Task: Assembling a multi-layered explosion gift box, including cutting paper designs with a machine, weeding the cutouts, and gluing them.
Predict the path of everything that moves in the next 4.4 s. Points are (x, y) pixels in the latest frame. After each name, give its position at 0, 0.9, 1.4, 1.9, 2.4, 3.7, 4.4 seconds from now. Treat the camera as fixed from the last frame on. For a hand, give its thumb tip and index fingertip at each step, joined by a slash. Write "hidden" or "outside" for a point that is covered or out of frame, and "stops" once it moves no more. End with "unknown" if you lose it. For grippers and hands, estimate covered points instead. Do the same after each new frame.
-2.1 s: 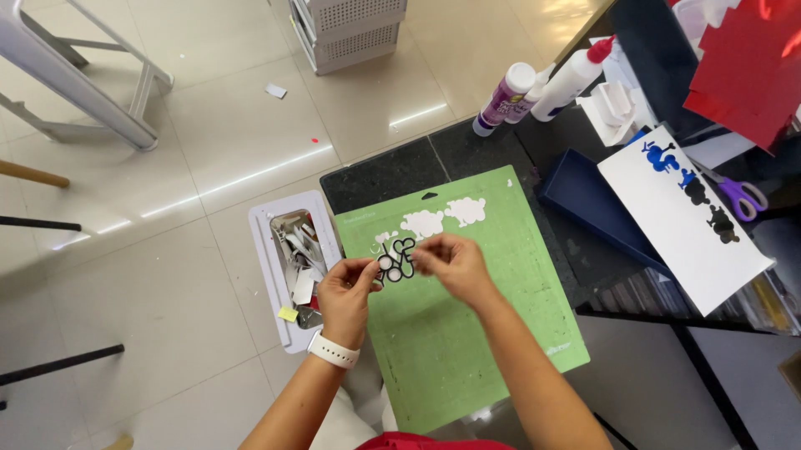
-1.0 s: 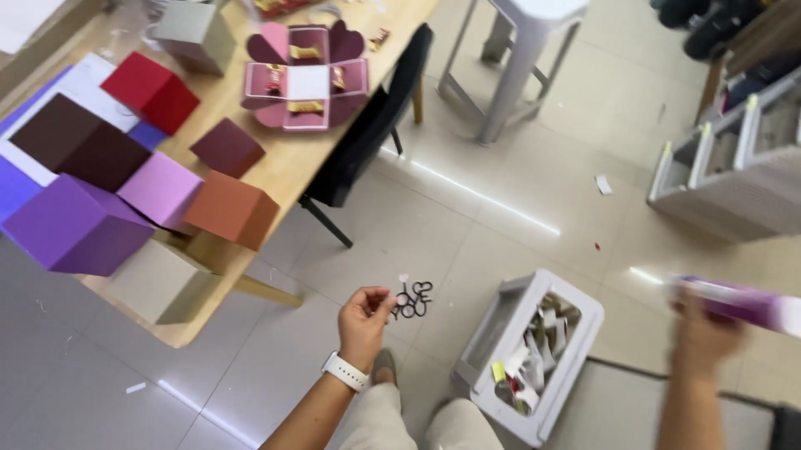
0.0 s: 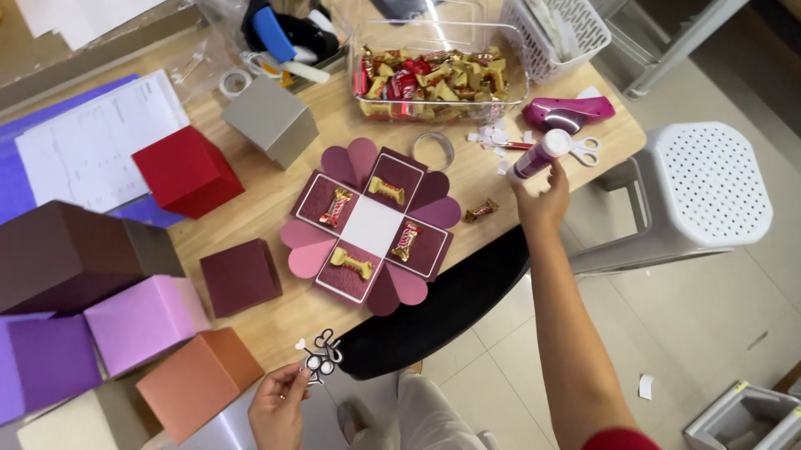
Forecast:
black lettering cutout: (322, 356) outside (319, 407) (298, 337) (290, 324) stops
white lettering cutout: (318, 359) outside (317, 408) (297, 335) (289, 323) stops
black chair: (438, 306) (459, 338) (455, 343) (451, 347) stops
gray paper box: (270, 120) (270, 120) (270, 120) (270, 120) (270, 120) (241, 106) (104, 79)
left hand: (305, 371)/(299, 367) outside (291, 438)/(290, 424) (262, 341)/(270, 333) (239, 298)/(215, 259) (257, 150)/(194, 88) (147, 107)/(56, 82)
right hand: (514, 189)/(544, 168) (540, 410)/(511, 386) unknown

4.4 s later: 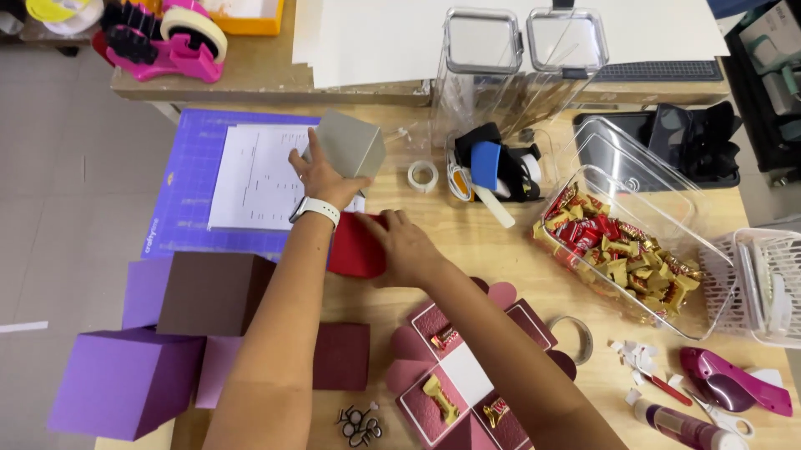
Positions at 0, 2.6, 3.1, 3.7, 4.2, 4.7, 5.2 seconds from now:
gray paper box: (348, 148) hidden hidden hidden (367, 182) stops
red explosion box: (355, 246) (403, 269) stops
red box lid: (355, 244) (558, 170) stops
maroon and pink explosion box: (467, 374) (467, 374) (467, 374) (467, 374) (467, 374) (473, 371) (492, 366)
tape roll: (569, 340) (569, 340) (569, 340) (569, 340) (569, 340) (584, 335) (594, 333)
gold mini Twix candy: (591, 436) (591, 436) (591, 436) (591, 436) (582, 432) (593, 416) (605, 400)
right hand: (377, 288)/(361, 216) (548, 376)/(549, 359) (576, 439)/(579, 424) outside (579, 446)/(583, 431) (582, 351)/(584, 356) (582, 400)/(593, 375)

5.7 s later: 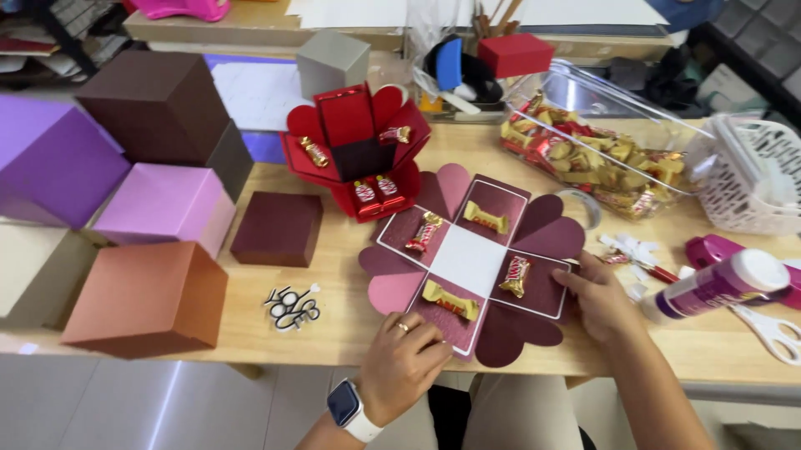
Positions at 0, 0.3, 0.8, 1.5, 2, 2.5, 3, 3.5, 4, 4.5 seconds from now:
black lettering cutout: (290, 309) (290, 309) (290, 309) (290, 309) (290, 309) (333, 280) (478, 316) (480, 311) (487, 303) (494, 321)
white lettering cutout: (290, 306) (290, 306) (290, 306) (290, 306) (290, 306) (335, 282) (476, 322) (479, 316) stops
maroon and pink explosion box: (467, 260) (506, 249) (442, 90) (131, 88) (133, 88) (133, 88) (133, 88) (133, 88) (133, 88) hidden
left hand: (447, 348)/(440, 357) (451, 361)/(443, 351) (370, 375)/(368, 363) (254, 370)/(258, 358) (343, 343)/(335, 327) (380, 300)/(345, 259) (481, 337)/(492, 290) (480, 332)/(475, 326) (474, 315)/(477, 317) (483, 337)/(486, 335)
right hand: (555, 273)/(551, 249) (611, 268)/(612, 240) (556, 114)/(568, 109) (222, 83)/(218, 70) (426, 267)/(415, 257) (541, 324)/(534, 311) (535, 329)/(529, 319) (527, 328)/(524, 314) (491, 320)/(500, 295) (535, 320)/(558, 294)

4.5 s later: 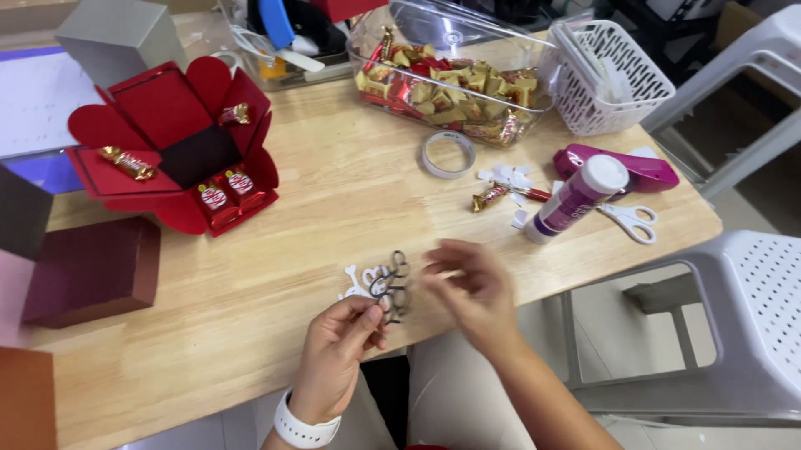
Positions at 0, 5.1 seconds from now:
black lettering cutout: (390, 290) (347, 297)
left hand: (379, 312)/(383, 309) (337, 322)/(340, 317)
right hand: (423, 279)/(440, 245) (589, 259)/(631, 213)

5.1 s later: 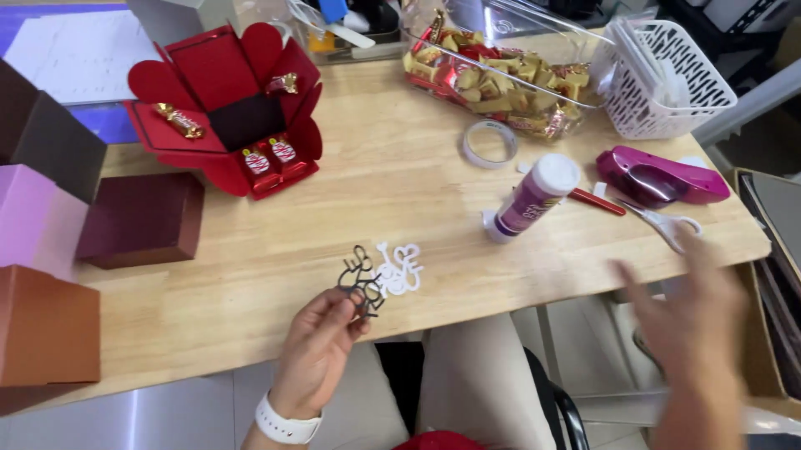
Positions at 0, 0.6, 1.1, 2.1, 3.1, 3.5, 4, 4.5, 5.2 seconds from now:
black lettering cutout: (360, 281) (363, 280) (389, 273) (377, 273) stops
purple glue bottle: (532, 198) (601, 198) (650, 203) (488, 278) (489, 268) (479, 275) (481, 281) (482, 271) (477, 255)
clear glue cap: (498, 230) (548, 234) (553, 245) stops
left hand: (350, 306)/(354, 301) (352, 303)/(356, 303) (377, 291)/(379, 288) (367, 298)/(367, 298) (368, 302)/(367, 302) stops
right hand: (633, 272)/(689, 226) (542, 230)/(565, 221) (595, 211)/(600, 203) (465, 310)/(476, 262) (462, 295)/(477, 256) (453, 306)/(466, 257) (452, 311)/(464, 264) (451, 300)/(466, 255) (448, 283)/(466, 239)

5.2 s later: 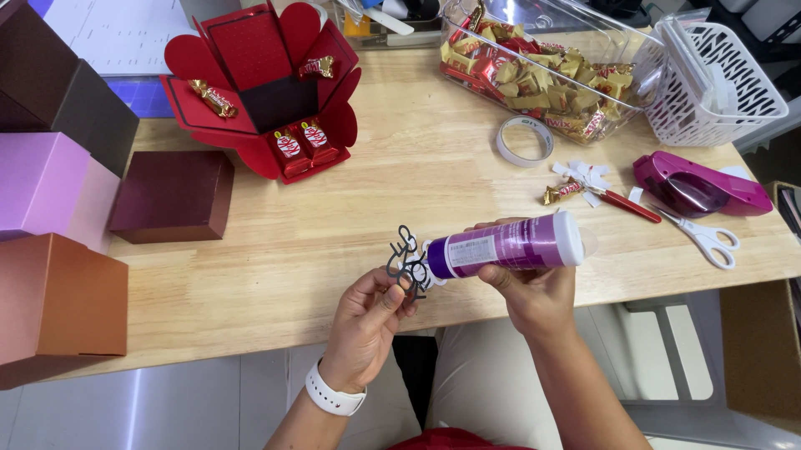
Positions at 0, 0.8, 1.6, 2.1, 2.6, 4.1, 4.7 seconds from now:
purple glue bottle: (503, 247) (513, 236) (505, 243) (500, 251) (500, 264) (493, 247) (512, 231)
right hand: (481, 271)/(500, 228) (490, 257)/(513, 221) (482, 266)/(501, 225) (475, 278)/(487, 238) (475, 293)/(488, 245) (467, 273)/(486, 230) (495, 254)/(524, 212)

